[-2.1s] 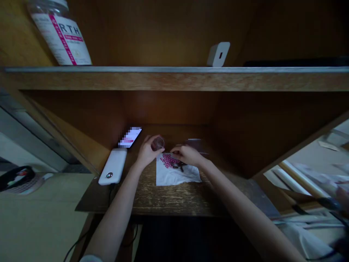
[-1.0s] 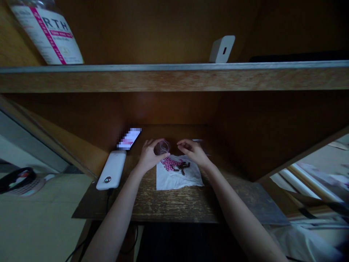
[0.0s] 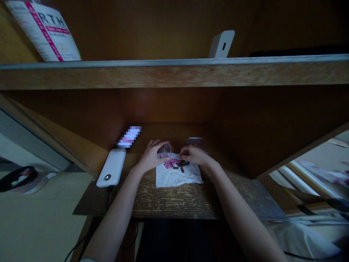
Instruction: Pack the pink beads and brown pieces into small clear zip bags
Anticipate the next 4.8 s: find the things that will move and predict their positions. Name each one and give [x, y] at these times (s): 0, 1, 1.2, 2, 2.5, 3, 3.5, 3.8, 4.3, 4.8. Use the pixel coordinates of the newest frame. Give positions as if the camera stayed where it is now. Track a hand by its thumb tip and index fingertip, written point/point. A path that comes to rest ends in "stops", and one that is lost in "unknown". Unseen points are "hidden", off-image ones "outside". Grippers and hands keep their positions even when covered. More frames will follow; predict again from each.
right hand: [181, 157]/[180, 158] [183, 158]/[184, 159] [181, 159]/[184, 160] [181, 160]/[183, 161] [182, 162]/[181, 159] [182, 160]/[179, 157] [184, 159]/[181, 161] [183, 160]/[178, 158] [182, 158]/[178, 155] [177, 148]/[175, 146]

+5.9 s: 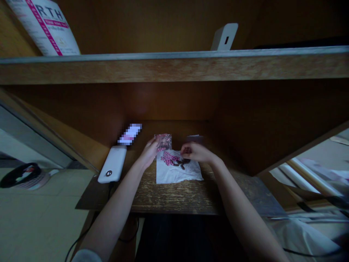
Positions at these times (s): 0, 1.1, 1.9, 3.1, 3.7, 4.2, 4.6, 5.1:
small clear zip bag: [164, 143] [169, 148] [169, 147] [161, 143] [168, 146] [171, 150] [168, 148] [167, 146]
left hand: [162, 136]/[166, 135] [168, 141]/[173, 145] [169, 141]/[171, 145] [160, 137]/[159, 140] [167, 141]/[165, 143] [170, 144]/[169, 145] [168, 141]/[167, 142] [166, 139]/[166, 139]
right hand: [182, 158]/[181, 157] [172, 143]/[173, 144] [174, 143]/[174, 145] [171, 163]/[173, 161] [181, 137]/[181, 138] [175, 140]/[174, 139] [174, 143]/[170, 139] [175, 141]/[173, 142]

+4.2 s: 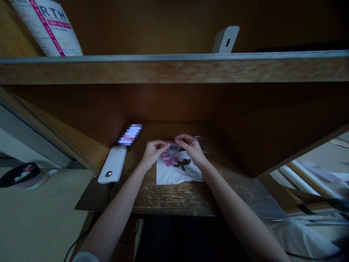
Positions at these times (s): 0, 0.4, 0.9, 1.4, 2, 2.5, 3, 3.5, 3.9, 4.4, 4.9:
left hand: [171, 145]/[169, 146] [169, 142]/[167, 143] [166, 140]/[166, 140] [169, 144]/[169, 145] [170, 146]/[167, 142] [170, 147]/[166, 141] [167, 143]/[158, 137] [162, 141]/[153, 137] [163, 141]/[157, 135] [162, 141]/[152, 137] [164, 141]/[156, 138]
right hand: [175, 141]/[174, 140] [174, 144]/[171, 140] [175, 142]/[173, 143] [172, 145]/[169, 145] [172, 145]/[170, 148] [172, 146]/[171, 149] [175, 141]/[174, 146] [175, 141]/[175, 147] [178, 139]/[177, 141] [177, 139]/[176, 141] [172, 143]/[172, 146]

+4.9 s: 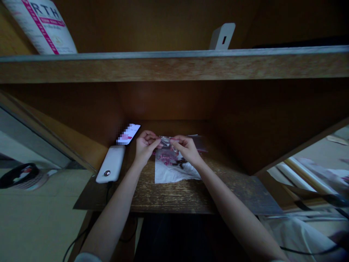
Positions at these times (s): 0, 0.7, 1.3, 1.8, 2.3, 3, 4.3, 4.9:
small clear zip bag: [165, 148] [165, 153] [167, 155] [157, 143] [154, 145] [151, 149] stops
small clear zip bag: hidden hidden hidden [195, 141] [194, 143] [189, 142] [181, 151] [181, 150]
left hand: [161, 139]/[154, 137] [165, 143]/[157, 139] [166, 142]/[155, 134] [151, 133]/[146, 124] unknown
right hand: [170, 141]/[170, 145] [168, 143]/[166, 146] [168, 141]/[168, 150] [182, 142]/[179, 140] [196, 153]/[196, 147] [202, 137]/[200, 140] [184, 144]/[182, 144] [182, 147]/[180, 147]

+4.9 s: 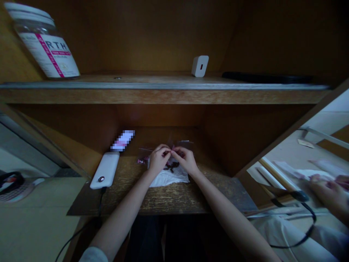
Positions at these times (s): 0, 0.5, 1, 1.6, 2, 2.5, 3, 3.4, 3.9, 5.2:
small clear zip bag: [171, 155] [172, 155] [172, 156] [173, 156] [172, 156] [166, 151] [159, 147] stops
left hand: [170, 152]/[172, 153] [173, 151]/[172, 154] [170, 152]/[171, 152] [178, 167]/[176, 145] [176, 165]/[176, 145] [170, 155]/[167, 140] [163, 153]/[160, 139] stops
right hand: [172, 152]/[171, 152] [175, 151]/[173, 154] [174, 152]/[175, 155] [180, 152]/[177, 154] [177, 152]/[176, 155] [177, 149]/[176, 151] [169, 161]/[166, 161] [168, 164]/[167, 164] stops

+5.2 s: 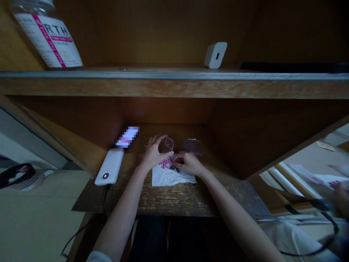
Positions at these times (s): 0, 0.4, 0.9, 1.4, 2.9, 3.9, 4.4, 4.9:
small clear zip bag: [167, 146] [167, 147] [170, 150] [169, 147] [168, 148] [172, 154] [173, 151] [169, 146]
left hand: [171, 152]/[168, 136] [170, 153]/[169, 136] [173, 156]/[174, 140] [175, 153]/[171, 138] [169, 141]/[170, 144] [174, 145]/[175, 150] [173, 146]/[170, 140] [164, 140]/[163, 141]
right hand: [174, 164]/[173, 164] [174, 165]/[173, 165] [178, 152]/[176, 152] [182, 147]/[181, 145] [177, 154]/[175, 154] [178, 148]/[175, 147] [178, 144]/[177, 143] [176, 142]/[175, 136]

